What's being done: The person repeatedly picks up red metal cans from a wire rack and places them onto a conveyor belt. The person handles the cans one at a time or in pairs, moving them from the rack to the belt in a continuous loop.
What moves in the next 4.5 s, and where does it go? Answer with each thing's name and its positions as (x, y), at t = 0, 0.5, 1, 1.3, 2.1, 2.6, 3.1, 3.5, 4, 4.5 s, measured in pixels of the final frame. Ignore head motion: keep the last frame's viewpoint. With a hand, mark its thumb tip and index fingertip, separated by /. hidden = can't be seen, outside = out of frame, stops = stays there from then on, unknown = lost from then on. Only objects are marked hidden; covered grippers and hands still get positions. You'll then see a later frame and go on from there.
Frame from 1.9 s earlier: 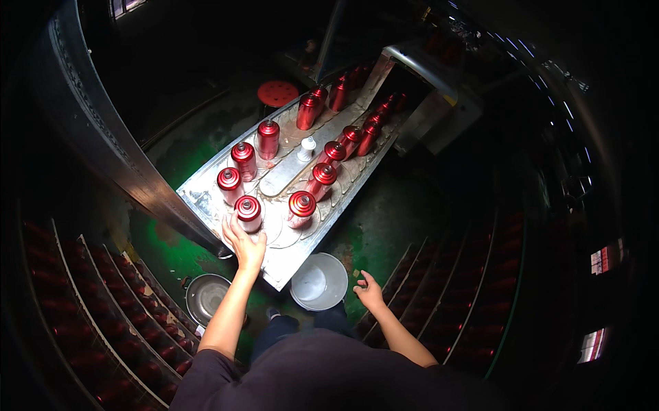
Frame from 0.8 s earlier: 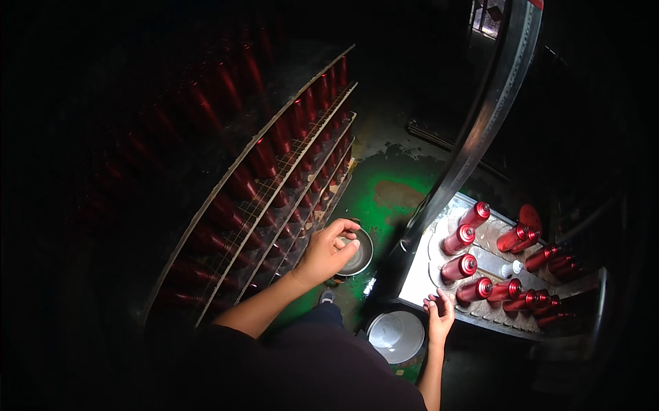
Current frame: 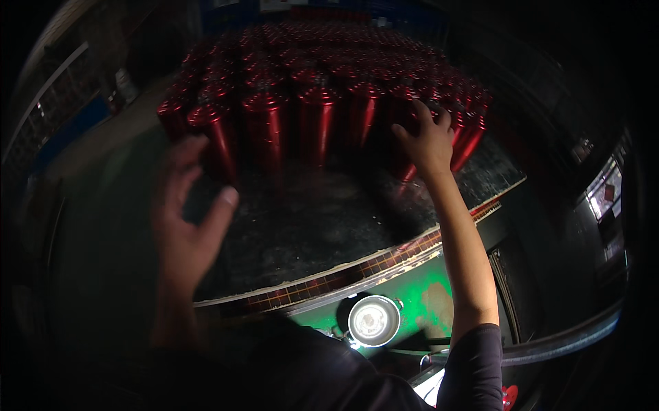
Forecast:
red metal can: (410, 134) (447, 160) (410, 404) outside outside outside outside outside outside hidden
red metal can: (214, 141) (221, 150) (334, 269) (391, 322) (401, 288) (397, 306) (440, 394) (506, 408) (464, 406) outside
left hand: (233, 197)/(206, 145) (214, 127)/(205, 94) unknown
right hand: (402, 130)/(419, 94) (425, 166)/(462, 142) (424, 408)/(437, 401) outside outside outside outside outside outside outside

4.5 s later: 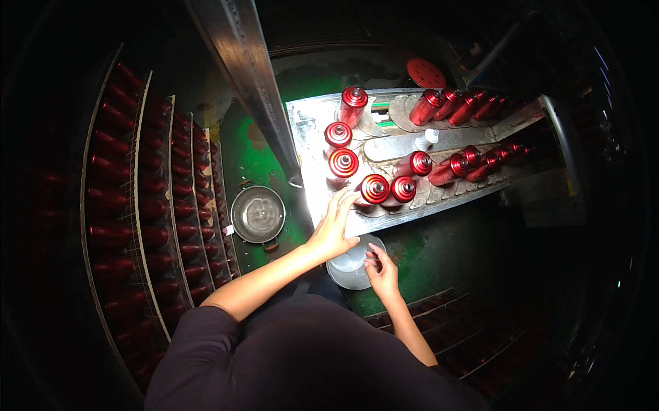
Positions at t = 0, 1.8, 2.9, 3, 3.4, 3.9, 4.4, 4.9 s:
red metal can: hidden (76, 245) (394, 286) (393, 284) (397, 280) (403, 281) (434, 290) (455, 296)
red metal can: hidden hidden (212, 225) (211, 223) (212, 219) (230, 231) (377, 152) (423, 90)
right hand: (366, 264)/(370, 245) (96, 259)/(71, 228) (402, 281)/(379, 270) (400, 278)/(381, 268) (403, 273)/(385, 264) (408, 273)/(394, 265) (448, 277)/(427, 266) (475, 292)/(461, 278)

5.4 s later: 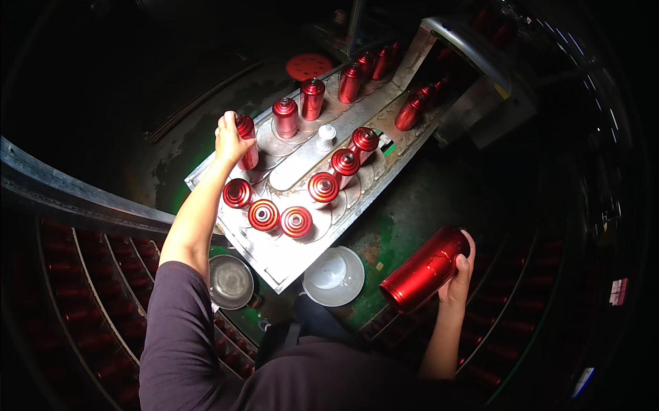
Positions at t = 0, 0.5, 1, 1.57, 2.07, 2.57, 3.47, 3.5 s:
red metal can: (424, 269) (427, 238) (426, 202) (430, 169) (362, 149) (377, 145) (442, 59) (442, 59)
red metal can: (245, 142) (243, 169) (285, 171) (352, 154) stops
left hand: (251, 139)/(235, 116) (249, 175)/(232, 154) (311, 176)/(282, 146) (403, 239)/(377, 166) (352, 217)/(310, 166) (355, 244)/(334, 203) (502, 107)/(504, 90) (506, 101)/(509, 85)
right hand: (460, 255)/(462, 230) (451, 226)/(451, 199) (421, 213)/(428, 175) (398, 234)/(403, 163) (343, 174)/(357, 142) (361, 160)/(378, 138) unknown

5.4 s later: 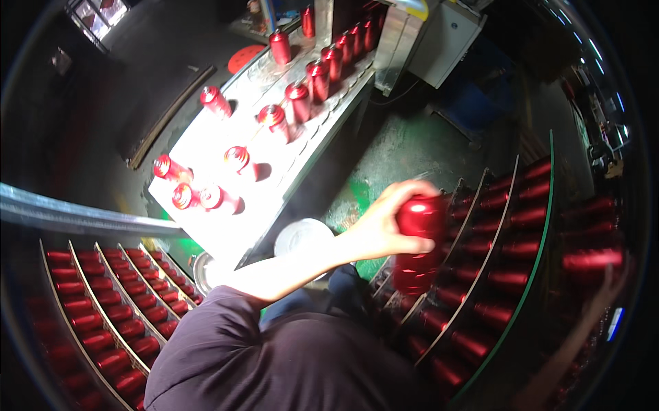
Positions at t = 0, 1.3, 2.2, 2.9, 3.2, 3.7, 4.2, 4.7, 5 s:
red metal can: hidden (338, 291) (220, 272) (244, 277) (244, 277) (244, 277) (244, 277) hidden hidden
red metal can: (418, 242) (266, 311) (204, 295) (168, 296) (201, 252) (212, 298) (212, 298) hidden hidden
red metal can: hidden hidden hidden hidden hidden hidden hidden (97, 407) (89, 389)
left hand: (426, 246)/(430, 198) (245, 302)/(244, 288) (221, 295)/(180, 289) (190, 292)/(150, 295) (212, 253)/(187, 243) (213, 301)/(183, 286) (139, 403)/(123, 399) outside outside

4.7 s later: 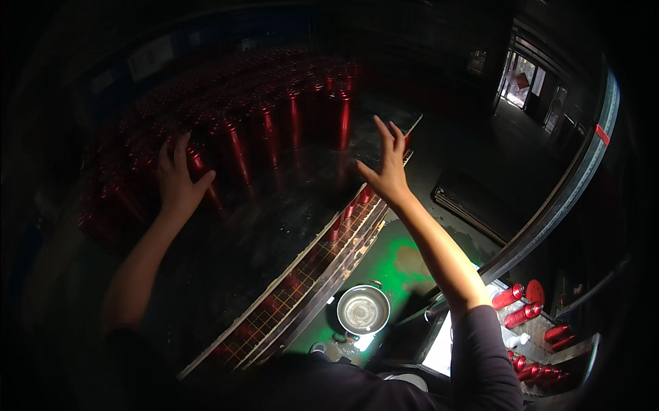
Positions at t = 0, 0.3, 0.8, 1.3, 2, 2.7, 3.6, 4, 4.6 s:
red metal can: (341, 118) (335, 117) (378, 156) (442, 403) outside (524, 362) (548, 367) (548, 367) hidden
red metal can: (202, 177) (202, 177) (223, 183) (384, 293) (383, 287) (415, 332) (492, 317) (493, 330) (493, 330)
left hand: (212, 175)/(192, 132) (209, 177)/(190, 146) (219, 169)/(205, 124) (411, 281)/(407, 292) (400, 280)/(399, 297) (429, 317)/(429, 300) (488, 322)/(501, 304) (478, 339)/(498, 312) (456, 378)/(471, 367)
right hand: (360, 164)/(378, 121) (323, 117)/(330, 86) (366, 153)/(393, 124) (451, 403)/(448, 395) outside/(451, 405) (512, 362)/(525, 364) outside outside/(478, 410) unknown

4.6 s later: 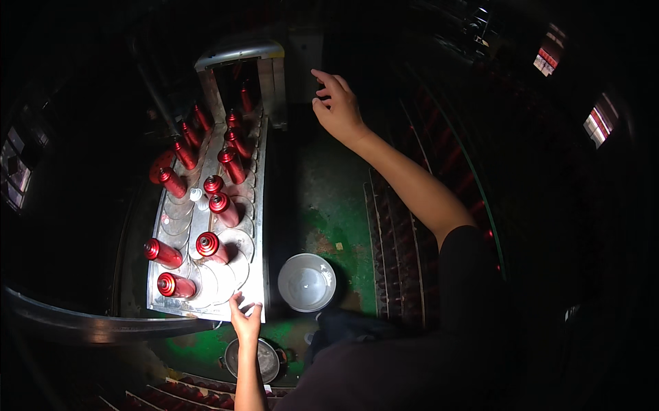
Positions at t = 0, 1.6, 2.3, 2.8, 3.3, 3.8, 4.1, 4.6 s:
red metal can: hidden (521, 280) (512, 284) (340, 278) (242, 330) (269, 324) (257, 324) (204, 236)
red metal can: hidden (510, 177) (467, 196) (252, 333) (227, 347) (223, 349) (217, 353) (197, 378)
left hand: (256, 307)/(237, 296) (515, 189)/(534, 158) (472, 211)/(483, 185) (253, 334)/(251, 310) (220, 339)/(228, 334) (218, 342)/(232, 335) (217, 345)/(223, 342) (192, 368)/(198, 364)
right hand: (312, 102)/(310, 74) (522, 274)/(544, 261) (522, 278)/(538, 268) (337, 277)/(351, 244) (237, 312)/(233, 318) (266, 320)/(255, 327) (257, 308)/(248, 313) (199, 230)/(201, 216)

